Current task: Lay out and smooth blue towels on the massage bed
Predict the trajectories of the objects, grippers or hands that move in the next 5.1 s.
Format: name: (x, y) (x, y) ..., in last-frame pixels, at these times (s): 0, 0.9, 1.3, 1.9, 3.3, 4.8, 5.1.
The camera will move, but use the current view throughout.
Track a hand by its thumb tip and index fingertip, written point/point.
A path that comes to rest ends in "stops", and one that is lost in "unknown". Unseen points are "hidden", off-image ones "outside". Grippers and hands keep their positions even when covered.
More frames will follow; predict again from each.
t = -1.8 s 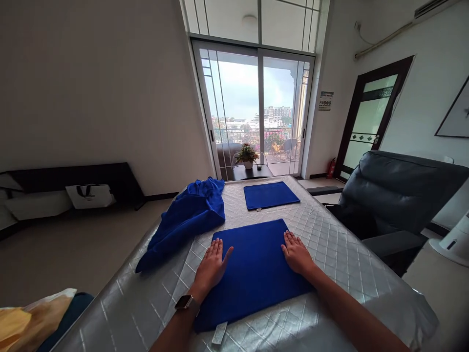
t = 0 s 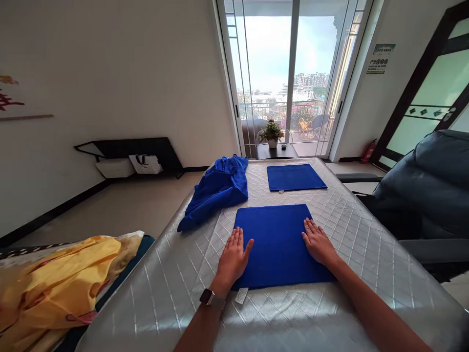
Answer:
left hand: (252, 243)/(242, 229) (254, 260)/(248, 237) (260, 257)/(254, 234) (322, 254)/(313, 233) (248, 272)/(240, 247) (241, 292)/(241, 266) (230, 296)/(233, 288)
right hand: (304, 234)/(304, 221) (300, 240)/(300, 224) (304, 248)/(306, 232) (312, 255)/(307, 236) (308, 253)/(308, 235) (310, 265)/(311, 247) (312, 265)/(312, 248)

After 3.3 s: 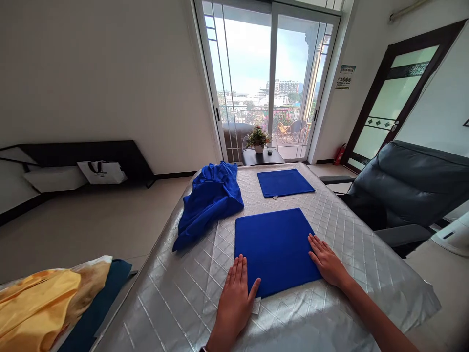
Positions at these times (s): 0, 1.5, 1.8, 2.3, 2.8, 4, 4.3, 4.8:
left hand: (258, 279)/(247, 256) (254, 300)/(250, 274) (245, 306)/(246, 297) (303, 259)/(302, 252) (283, 257)/(276, 238) (249, 263)/(234, 248) (284, 261)/(279, 244) (301, 238)/(294, 226)
right hand: (309, 251)/(307, 235) (312, 262)/(310, 246) (315, 262)/(311, 247) (308, 251)/(308, 237) (308, 253)/(308, 238) (299, 232)/(300, 221) stops

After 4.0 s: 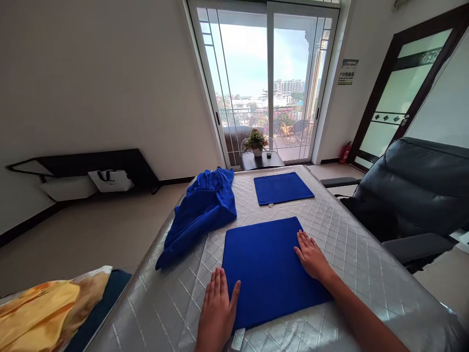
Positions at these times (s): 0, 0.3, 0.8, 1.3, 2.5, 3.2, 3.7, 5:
left hand: (237, 285)/(222, 267) (275, 285)/(270, 263) (295, 256)/(288, 240) (285, 253)/(275, 238) (246, 238)/(245, 232) (299, 228)/(292, 218) (294, 230)/(289, 218) (244, 239)/(236, 229)
right hand: (294, 247)/(297, 234) (294, 247)/(296, 233) (296, 248)/(296, 234) (295, 248)/(297, 234) (287, 229)/(289, 218) stops

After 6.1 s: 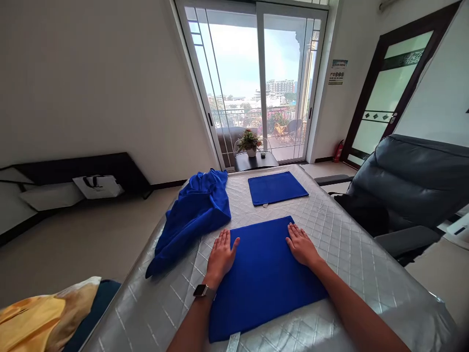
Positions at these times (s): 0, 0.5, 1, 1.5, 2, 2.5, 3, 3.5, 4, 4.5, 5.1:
left hand: (238, 241)/(230, 230) (281, 239)/(276, 226) (287, 243)/(281, 229) (246, 250)/(240, 236) (237, 253)/(227, 241) (238, 252)/(227, 240) (236, 252)/(227, 238) (301, 254)/(294, 238) (302, 251)/(293, 235) (272, 259)/(264, 242) (238, 270)/(227, 253)
right hand: (286, 238)/(288, 226) (287, 237)/(287, 225) (287, 237)/(286, 225) (288, 238)/(287, 226) (288, 239)/(288, 227) (290, 239)/(290, 226) (290, 247)/(292, 234) stops

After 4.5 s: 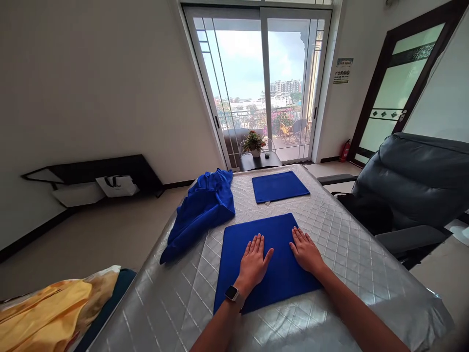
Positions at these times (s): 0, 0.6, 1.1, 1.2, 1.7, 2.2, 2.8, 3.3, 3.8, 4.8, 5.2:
left hand: (272, 251)/(265, 237) (240, 260)/(230, 246) (240, 260)/(231, 245) (240, 260)/(230, 245) (297, 267)/(292, 246) (267, 271)/(260, 251) (241, 279)/(231, 260) (239, 278)/(230, 259) (303, 276)/(297, 253) (242, 288)/(230, 267) (243, 289)/(231, 268)
right hand: (290, 243)/(292, 230) (291, 244)/(293, 230) (294, 254)/(295, 239) (294, 255)/(295, 239) (294, 255)/(294, 239) (294, 254)/(294, 239) (295, 257)/(296, 241) (295, 268)/(299, 250) (297, 270)/(297, 252) (297, 271)/(297, 253) (295, 258)/(294, 242)

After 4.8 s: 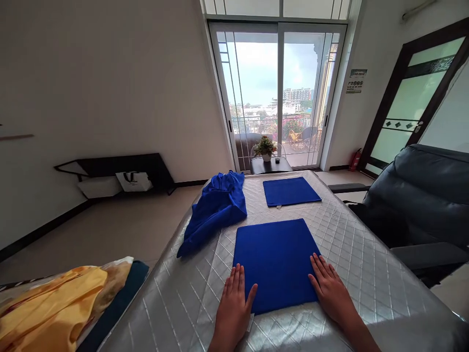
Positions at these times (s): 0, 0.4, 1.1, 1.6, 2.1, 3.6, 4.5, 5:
left hand: (254, 287)/(243, 266) (255, 288)/(243, 266) (252, 280)/(242, 260) (303, 249)/(295, 236) (256, 246)/(247, 234) (256, 241)/(245, 231) (283, 232)/(276, 222) (256, 235)/(248, 226)
right hand: (309, 276)/(309, 257) (307, 262)/(306, 247) (300, 244)/(302, 232) (301, 246)/(301, 233) (301, 245)/(302, 232) (295, 228)/(296, 218) (295, 227)/(296, 218) unknown

